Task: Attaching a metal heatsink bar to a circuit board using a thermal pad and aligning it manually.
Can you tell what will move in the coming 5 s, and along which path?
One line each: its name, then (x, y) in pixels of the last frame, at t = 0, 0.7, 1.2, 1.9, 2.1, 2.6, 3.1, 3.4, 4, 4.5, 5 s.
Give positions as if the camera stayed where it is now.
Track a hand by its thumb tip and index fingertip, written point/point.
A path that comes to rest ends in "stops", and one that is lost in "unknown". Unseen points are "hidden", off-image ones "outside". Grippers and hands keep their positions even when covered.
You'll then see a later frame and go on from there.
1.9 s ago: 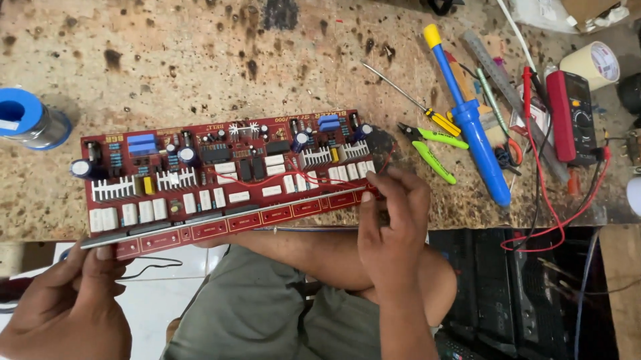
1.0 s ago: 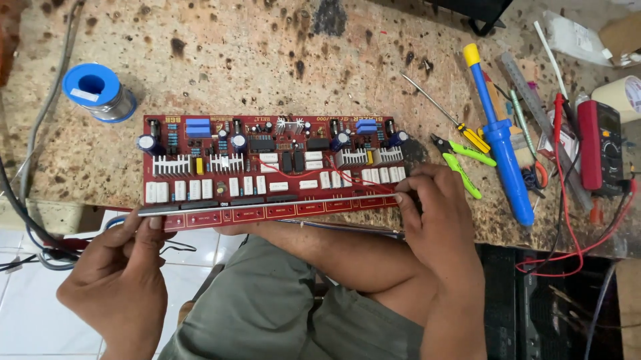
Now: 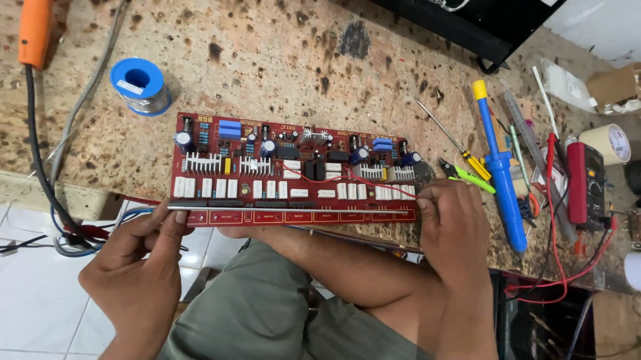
long aluminium heatsink bar: (290, 209) (283, 212) (300, 213) (299, 211) (299, 210) (284, 214) (270, 215) (302, 207) (294, 211) (279, 207) (263, 204)
left hand: (174, 210)/(164, 208) (172, 209)/(163, 218) (178, 220)/(167, 216) (182, 217)/(180, 219) (182, 219)/(178, 222) (172, 212)/(161, 226) (166, 210)/(156, 220) (177, 215)/(166, 210) (174, 219)/(167, 201) (169, 208)/(152, 199) (166, 201)/(151, 195)
right hand: (426, 201)/(427, 200) (429, 159)/(414, 153) (402, 222)/(412, 203) (399, 208)/(401, 204) (402, 209)/(404, 202) (408, 215)/(421, 190) (433, 216)/(455, 191) (426, 215)/(450, 187) (428, 210)/(442, 187) (452, 214)/(454, 196) (461, 215)/(459, 196)

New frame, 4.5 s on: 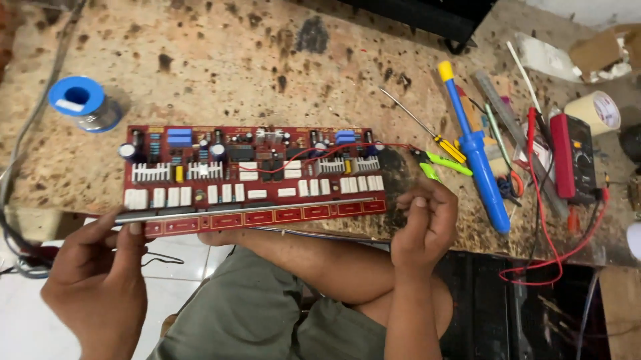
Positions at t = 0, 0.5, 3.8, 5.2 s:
long aluminium heatsink bar: (248, 209) (237, 207) (296, 293) (241, 211)
left hand: (131, 219)/(113, 211) (129, 212)/(115, 207) outside/(82, 344) (124, 228)/(128, 213)
right hand: (422, 200)/(425, 181) (431, 200)/(429, 181) (332, 177)/(337, 189) (336, 204)/(341, 198)

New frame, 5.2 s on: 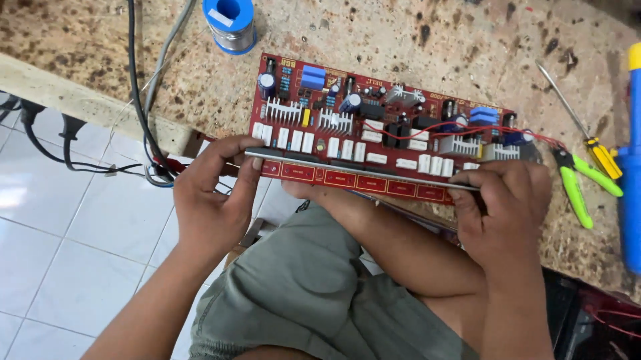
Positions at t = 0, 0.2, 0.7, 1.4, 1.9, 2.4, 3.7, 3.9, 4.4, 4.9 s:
left hand: (253, 159)/(257, 145) (256, 162)/(247, 136) (274, 164)/(277, 166) (278, 161)/(252, 131) (274, 159)/(265, 133) (294, 163)/(302, 153) (294, 152)/(302, 143) (293, 151)/(305, 144) (297, 155)/(307, 150) (299, 160)/(306, 151)
right hand: (456, 187)/(459, 182) (454, 188)/(461, 182) (453, 190)/(460, 183) (452, 189)/(461, 182) (456, 189)/(466, 182) (454, 191)/(469, 182) (384, 169)/(386, 167) (382, 168)/(387, 168) (384, 181)/(389, 180) (382, 177)/(389, 183)

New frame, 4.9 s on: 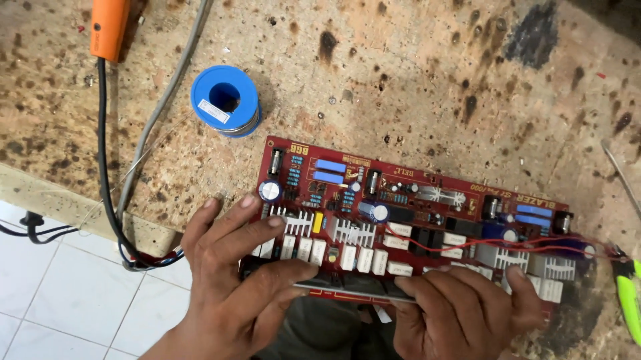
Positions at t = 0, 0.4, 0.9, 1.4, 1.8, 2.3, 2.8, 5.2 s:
red amplifier circuit board: (407, 232) (407, 232) (407, 232) (405, 242) (399, 275) (400, 295) (406, 291) (363, 353)
long aluminium heatsink bar: (384, 296) (384, 300) (385, 303) (378, 298) (372, 334) outside (364, 354) outside
left hand: (300, 290)/(310, 268) outside/(251, 332) (342, 303)/(351, 315) (342, 296)/(363, 313) (361, 332)/(368, 320) (352, 348)/outside (349, 340)/(359, 330) outside
right hand: (401, 291)/(407, 286) (407, 317)/(406, 289) (401, 325)/(410, 292) (393, 320)/(409, 289) (391, 354)/(398, 326) outside/(388, 354) outside/(380, 339) outside

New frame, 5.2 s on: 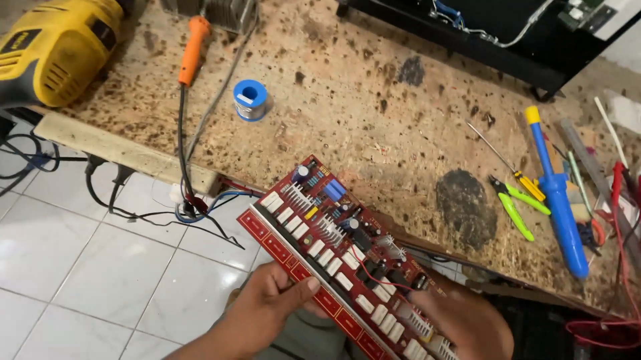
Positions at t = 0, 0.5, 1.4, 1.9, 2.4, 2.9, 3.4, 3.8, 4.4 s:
red amplifier circuit board: (346, 265) (364, 272) (387, 228) (377, 215) (380, 196) (383, 187) stops
long aluminium heatsink bar: (322, 282) (334, 278) (367, 198) (374, 177) (389, 155) stops
left hand: (318, 282)/(293, 291) (335, 281)/(347, 282) (389, 174)/(396, 163) (403, 177)/(413, 172) (411, 170)/(428, 161) (406, 163)/(423, 155) (400, 162)/(418, 158) (400, 162)/(411, 158) (401, 166)/(411, 164)

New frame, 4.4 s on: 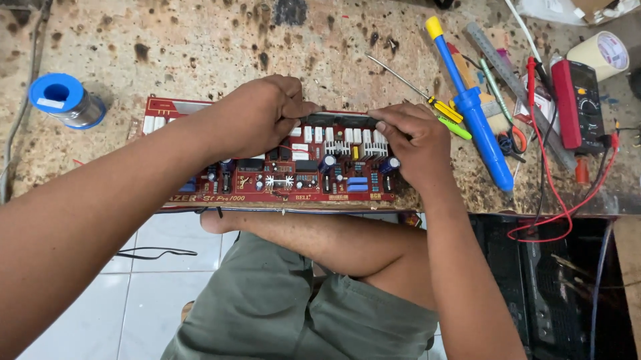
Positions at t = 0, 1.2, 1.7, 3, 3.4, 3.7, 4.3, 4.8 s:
long aluminium heatsink bar: (276, 114) (283, 116) (280, 115) (289, 115) (288, 116) (288, 116) (284, 113) (297, 119)
left hand: (297, 122)/(308, 117) (237, 58)/(246, 75) (197, 110)/(218, 102) (188, 106)/(206, 100) (186, 108)/(203, 102) (186, 108)/(202, 105) (174, 89)/(206, 86) (96, 40)/(190, 61)
right hand: (380, 120)/(371, 112) (369, 123)/(368, 112) (370, 124)/(368, 112) (403, 125)/(399, 103) (390, 128)/(389, 106) (389, 127)/(387, 110) (391, 125)/(388, 117) (394, 127)/(391, 116)

